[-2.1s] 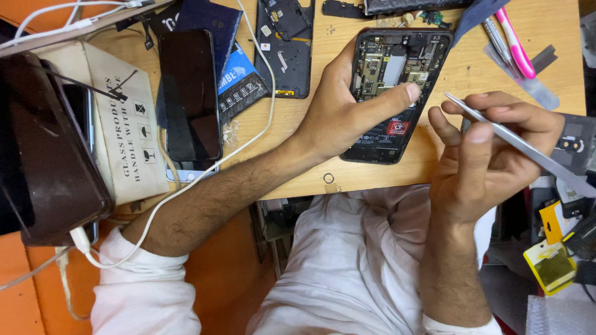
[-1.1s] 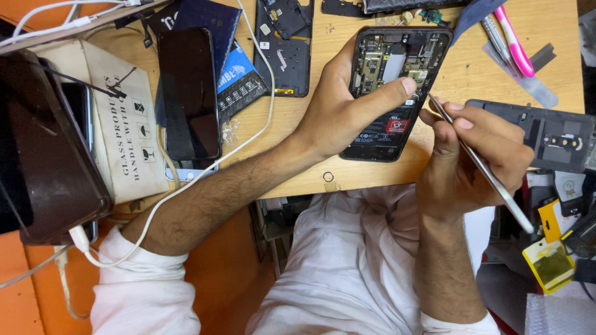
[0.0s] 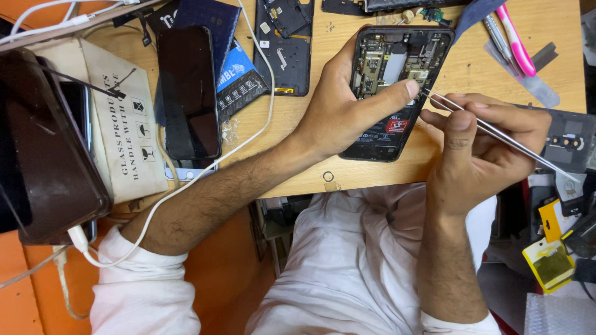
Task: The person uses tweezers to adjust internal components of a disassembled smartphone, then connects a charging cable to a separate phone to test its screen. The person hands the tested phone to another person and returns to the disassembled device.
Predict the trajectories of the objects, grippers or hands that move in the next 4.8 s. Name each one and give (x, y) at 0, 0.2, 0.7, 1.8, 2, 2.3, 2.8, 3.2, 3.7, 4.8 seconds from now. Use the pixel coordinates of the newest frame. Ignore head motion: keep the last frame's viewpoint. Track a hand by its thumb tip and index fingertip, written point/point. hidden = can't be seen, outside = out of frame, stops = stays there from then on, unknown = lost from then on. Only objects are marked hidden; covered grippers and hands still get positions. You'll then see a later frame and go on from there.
metal tweezers: (500, 136) (506, 130) (505, 120) (513, 131) (510, 128) (507, 123) (503, 113) (497, 109) (505, 118) (502, 124)
right hand: (464, 112)/(483, 113) (466, 110)/(483, 112) (475, 103)/(481, 110) (478, 110)/(491, 114) (477, 109)/(488, 111) (473, 108)/(483, 110) (471, 99)/(476, 106) (471, 98)/(475, 107) (475, 101)/(479, 108) (465, 105)/(476, 112)

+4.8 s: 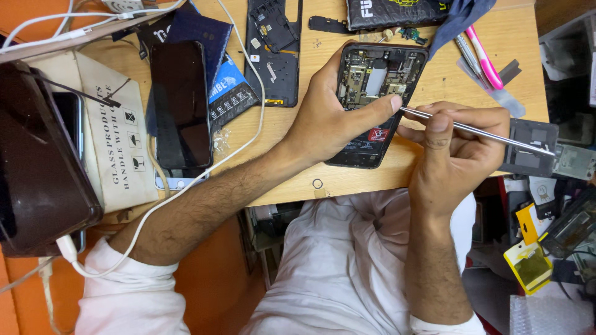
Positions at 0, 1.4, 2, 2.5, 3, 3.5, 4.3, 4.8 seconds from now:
metal tweezers: (477, 131) (482, 134) (485, 128) (484, 123) (477, 115) (476, 115) (479, 130) (448, 169)
right hand: (443, 114)/(453, 120) (446, 115)/(459, 119) (449, 110)/(462, 117) (451, 107)/(459, 116) (453, 105)/(454, 112) (451, 105)/(452, 112) (453, 116)/(461, 119) (413, 134)/(440, 137)

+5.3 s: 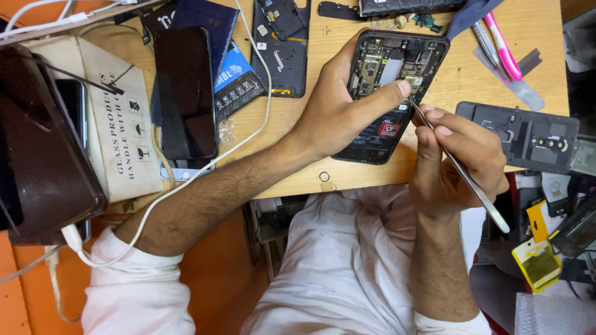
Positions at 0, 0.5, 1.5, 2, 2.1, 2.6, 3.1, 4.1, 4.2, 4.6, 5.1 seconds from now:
metal tweezers: (459, 167) (455, 167) (453, 165) (456, 164) (455, 164) (458, 164) (465, 160) (465, 156) (465, 156) (474, 153) (480, 152)
left hand: (404, 87)/(400, 51) (404, 88)/(399, 52) (402, 88)/(398, 51) (402, 88)/(398, 52) (403, 88)/(398, 51) (401, 87)/(396, 50) (403, 87)/(397, 54) (403, 88)/(399, 52) (401, 89)/(398, 50) (400, 105)/(394, 49) (395, 107)/(393, 37)
right hand: (421, 128)/(449, 131) (422, 124)/(448, 130) (419, 123)/(445, 131) (417, 126)/(446, 131) (415, 128)/(444, 131) (417, 127)/(447, 131) (428, 126)/(459, 128) (427, 124)/(456, 127) (426, 122)/(457, 125) (435, 119)/(465, 122) (438, 121)/(468, 125)

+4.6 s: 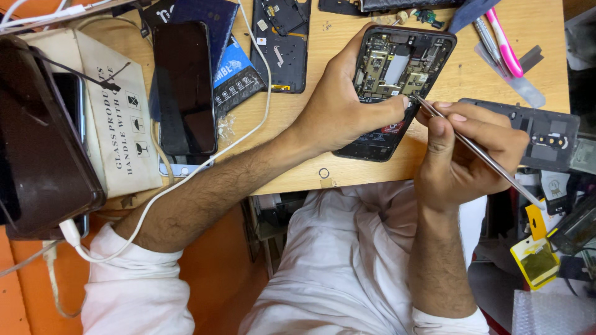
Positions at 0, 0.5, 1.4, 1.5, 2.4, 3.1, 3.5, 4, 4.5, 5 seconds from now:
metal tweezers: (479, 152) (484, 151) (490, 148) (489, 147) (491, 149) (475, 158) (469, 158) (471, 163) stops
left hand: (404, 103)/(400, 46) (399, 104)/(399, 33) (398, 103)/(399, 41) (399, 103)/(398, 42) (398, 105)/(397, 44) (401, 108)/(401, 38) (402, 108)/(402, 47) (402, 109)/(404, 56) (401, 110)/(400, 39) (400, 110)/(399, 43)
right hand: (440, 117)/(470, 120) (443, 119)/(473, 123) (451, 112)/(476, 120) (451, 113)/(477, 121) (450, 116)/(475, 124) (434, 126)/(464, 126) (425, 125)/(454, 127) (427, 128)/(459, 131) (422, 129)/(450, 130) (423, 131)/(449, 131)

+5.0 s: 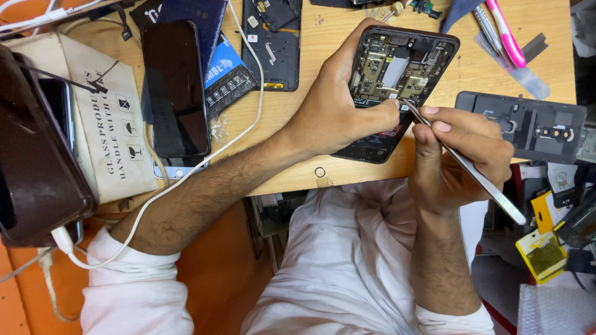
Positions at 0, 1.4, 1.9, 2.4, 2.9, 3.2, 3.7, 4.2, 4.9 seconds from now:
metal tweezers: (465, 162) (461, 165) (459, 169) (480, 161) (479, 159) (485, 149) (489, 152) (483, 150) (468, 138)
left hand: (395, 107)/(392, 38) (400, 108)/(402, 56) (399, 109)/(405, 55) (399, 103)/(405, 43) (399, 103)/(405, 43) (399, 101)/(404, 46) (401, 101)/(405, 41) (394, 97)/(395, 48) (394, 91)/(397, 30)
right hand: (418, 128)/(445, 127) (414, 129)/(443, 130) (415, 132)/(442, 133) (442, 124)/(472, 130) (437, 122)/(466, 126) (443, 119)/(470, 120) (449, 119)/(470, 127) (444, 118)/(466, 121) (420, 109)/(440, 108)

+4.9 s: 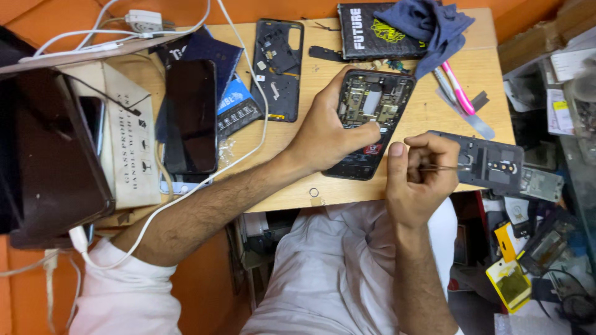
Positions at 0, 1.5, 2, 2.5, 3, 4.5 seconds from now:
metal tweezers: (438, 167) (440, 166) (439, 161) (435, 154) (426, 150) (423, 144)
left hand: (378, 127)/(379, 81) (391, 131)/(383, 82) (390, 131)/(382, 84) (387, 128)/(378, 81) (382, 130)/(379, 85) (388, 129)/(381, 82)
right hand: (398, 143)/(415, 143) (396, 146)/(406, 138) (392, 141)/(402, 135) (394, 138)/(401, 138) (392, 136)/(399, 140) (397, 147)/(400, 134)

